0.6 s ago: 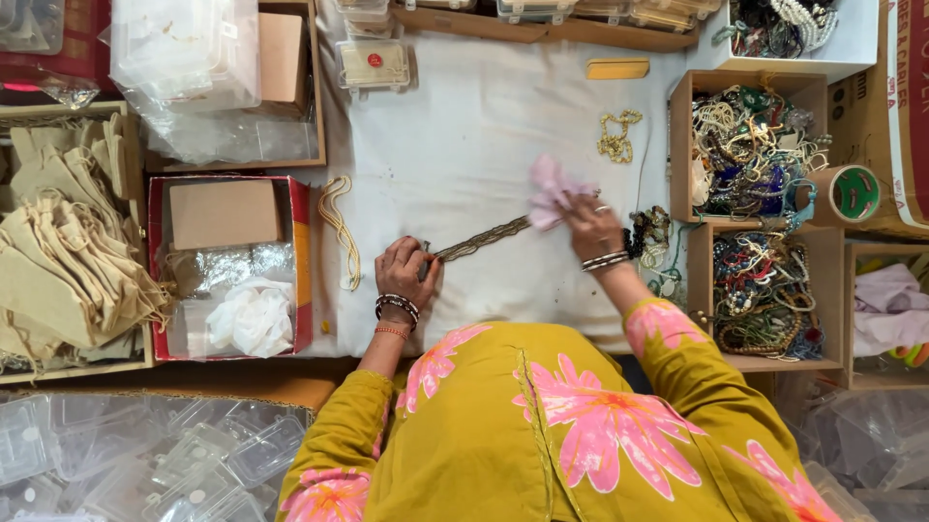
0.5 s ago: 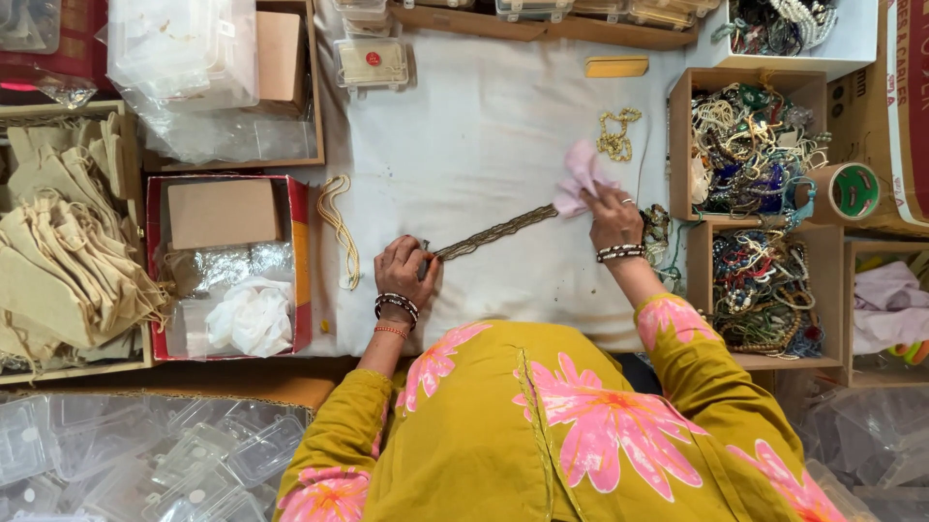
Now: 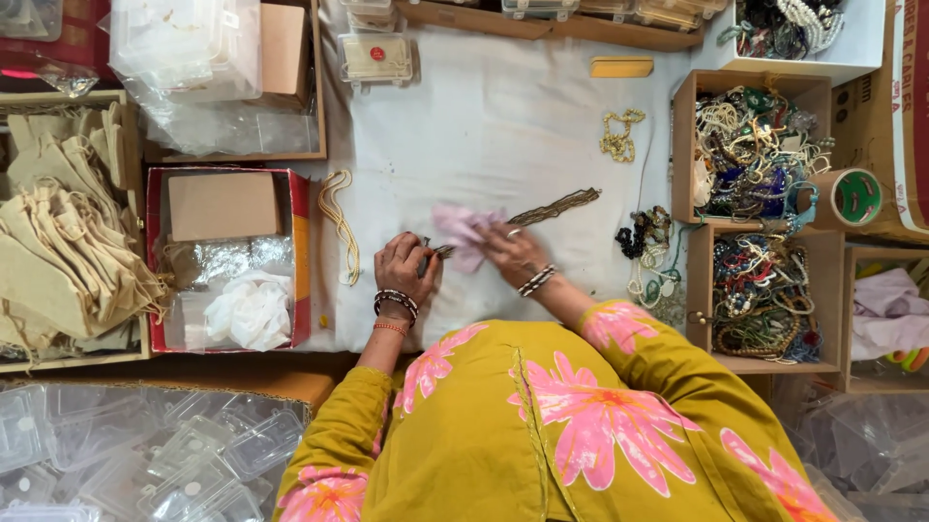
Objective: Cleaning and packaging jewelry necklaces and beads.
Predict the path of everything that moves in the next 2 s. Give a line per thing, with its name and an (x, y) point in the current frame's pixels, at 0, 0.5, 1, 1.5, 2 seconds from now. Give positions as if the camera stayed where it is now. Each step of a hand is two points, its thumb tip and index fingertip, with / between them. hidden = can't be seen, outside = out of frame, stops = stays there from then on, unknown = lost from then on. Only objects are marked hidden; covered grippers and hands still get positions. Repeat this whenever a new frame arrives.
light pink cleaning cloth: (464, 232) (579, 176) (517, 217) (499, 203) (586, 187)
right hand: (495, 249)/(469, 236) (594, 200)/(581, 182) (548, 232)/(522, 219) (525, 223)/(508, 210) (607, 212)/(583, 193)

